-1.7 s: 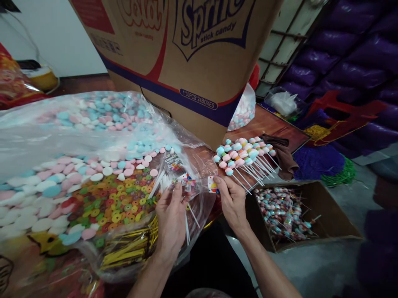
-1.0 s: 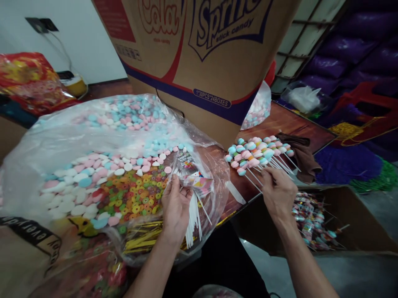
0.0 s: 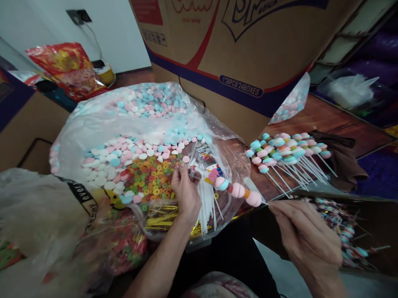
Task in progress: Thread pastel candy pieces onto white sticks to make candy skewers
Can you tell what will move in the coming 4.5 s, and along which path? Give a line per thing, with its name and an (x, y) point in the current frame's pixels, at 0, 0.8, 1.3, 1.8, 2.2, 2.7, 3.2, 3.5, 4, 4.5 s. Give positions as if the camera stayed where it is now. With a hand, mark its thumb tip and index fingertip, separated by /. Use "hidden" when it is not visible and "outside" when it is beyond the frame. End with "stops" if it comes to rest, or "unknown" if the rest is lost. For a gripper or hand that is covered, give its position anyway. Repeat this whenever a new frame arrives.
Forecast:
pastel candy skewer: (238, 190) (245, 184) (234, 197) (228, 188) (218, 187) (214, 186) (215, 181) (212, 182) (210, 187) (211, 188)
left hand: (184, 161)/(187, 163) (180, 162)/(182, 169) (182, 161)/(184, 168) (189, 165)/(190, 172) (203, 162)/(208, 169) (207, 166)/(215, 175) (219, 173)/(227, 178) (201, 158)/(210, 164) (201, 160)/(204, 170) (205, 162)/(209, 172)
right hand: (274, 209)/(268, 207) (276, 207)/(273, 205) (269, 213)/(264, 211) (256, 207)/(252, 209) (242, 209)/(237, 210) (225, 205)/(223, 214) (224, 200)/(223, 209) (226, 203)/(223, 211) (228, 207)/(223, 214) (224, 205)/(218, 207)

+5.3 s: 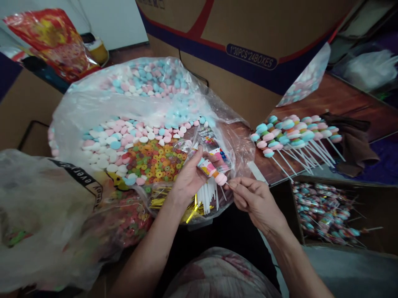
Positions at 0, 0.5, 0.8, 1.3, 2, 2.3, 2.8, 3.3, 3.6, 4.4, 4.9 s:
clear printed candy wrapper: (204, 165) (209, 162) (210, 160) (201, 167) (205, 163) (203, 161) (202, 153) (199, 158) (188, 157) (164, 145) (173, 148)
pastel candy skewer: (211, 171) (213, 168) (214, 165) (206, 171) (205, 164) (203, 161) (202, 154) (199, 158) (188, 157) (165, 148) (172, 152)
left hand: (205, 145)/(209, 154) (221, 156)/(226, 167) (212, 146)/(220, 153) (195, 138)/(195, 151) (214, 149)/(212, 157) (211, 150)/(208, 154) (214, 156)/(218, 162) (198, 156)/(206, 161) (204, 159)/(208, 167) (177, 159)/(175, 171) (177, 161)/(174, 169)
right hand: (228, 181)/(227, 190) (220, 180)/(214, 179) (224, 176)/(219, 181) (223, 184)/(224, 195) (215, 175)/(215, 183) (217, 177)/(216, 184) (213, 183)/(211, 192) (212, 181)/(206, 186) (206, 184)/(202, 190) (199, 182)/(198, 190) (204, 183)/(205, 187)

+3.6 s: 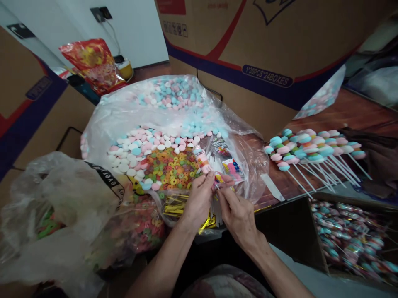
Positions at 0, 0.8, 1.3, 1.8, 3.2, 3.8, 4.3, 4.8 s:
clear printed candy wrapper: (205, 166) (185, 154) (192, 157) (194, 161) (228, 170) (218, 166) (228, 158) (251, 177)
pastel candy skewer: (205, 166) (186, 156) (191, 160) (194, 165) (226, 173) (216, 170) (226, 163) (248, 178)
gold twist tie: hidden hidden hidden (221, 171) (218, 188) (214, 184) (226, 184) (246, 180)
left hand: (222, 168)/(224, 176) (197, 167)/(194, 178) (195, 169)/(191, 176) (194, 171)/(191, 173) (216, 181)/(216, 187) (216, 178)/(214, 182) (226, 178)/(222, 178) unknown
right hand: (221, 193)/(217, 199) (214, 191)/(213, 199) (217, 192)/(218, 197) (224, 184)/(224, 186) (220, 187)/(220, 182) (224, 188)/(211, 182) (229, 187)/(219, 184) (258, 180)/(250, 183)

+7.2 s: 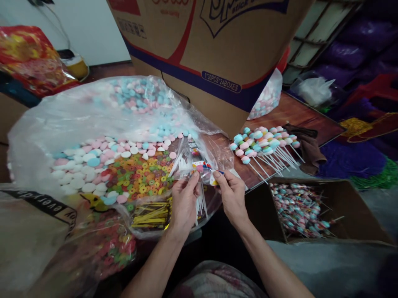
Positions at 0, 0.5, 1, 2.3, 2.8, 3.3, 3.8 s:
clear printed candy wrapper: (202, 171) (201, 172) (198, 172) (204, 166) (200, 162) (197, 165) (196, 167)
pastel candy skewer: hidden hidden hidden (250, 154) (237, 170) (223, 177) (217, 175)
left hand: (204, 171)/(200, 175) (190, 168)/(184, 174) (180, 162)/(178, 169) (187, 163)/(187, 165) (182, 157)/(184, 162) (182, 157)/(183, 161) (183, 161)/(184, 164)
right hand: (215, 172)/(217, 185) (218, 171)/(225, 187) (218, 170)/(225, 186) (255, 157)/(253, 157) (259, 183)/(255, 182) (248, 187)/(244, 188) (240, 186)/(232, 186)

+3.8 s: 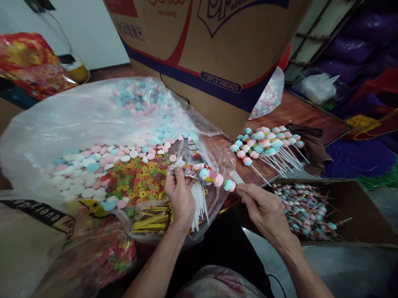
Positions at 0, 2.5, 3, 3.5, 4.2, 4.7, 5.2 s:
clear printed candy wrapper: (195, 171) hidden hidden hidden hidden outside outside
pastel candy skewer: (217, 179) hidden hidden hidden hidden outside outside

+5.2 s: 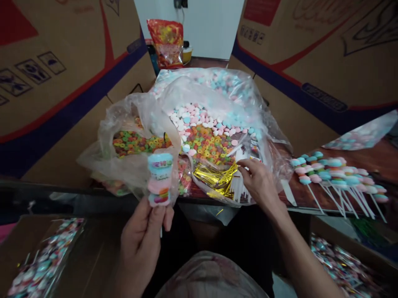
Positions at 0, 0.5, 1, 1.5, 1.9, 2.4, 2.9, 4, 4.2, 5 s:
clear printed candy wrapper: (160, 178) (215, 157) (218, 148) (215, 148) (222, 149) (226, 154) (218, 150) (267, 167) (356, 206) hidden
pastel candy skewer: (160, 184) (214, 160) (217, 151) (215, 152) (221, 152) (225, 156) (217, 154) (266, 170) (350, 209) hidden
gold twist tie: hidden (234, 166) (227, 160) (209, 161) (215, 165) (219, 170) (214, 166) (263, 185) (327, 214) hidden
clear printed candy wrapper: hidden hidden hidden hidden hidden hidden hidden hidden (269, 156) (255, 153)
left hand: (166, 202)/(168, 209) (213, 171)/(211, 182) (215, 161)/(210, 164) (214, 160)/(210, 167) (216, 162)/(211, 171) (220, 167)/(218, 170) (217, 166)/(213, 168) (271, 185)/(265, 186) (275, 167)/(270, 163) (258, 143)/(251, 146)
right hand: (239, 168)/(232, 166) (237, 158)/(234, 160) (239, 158)/(240, 159) (219, 166)/(220, 169) (219, 167)/(220, 173) (220, 170)/(224, 174) (222, 172)/(214, 168) (264, 190)/(255, 192) (322, 216)/(316, 216) (260, 157)/(258, 156)

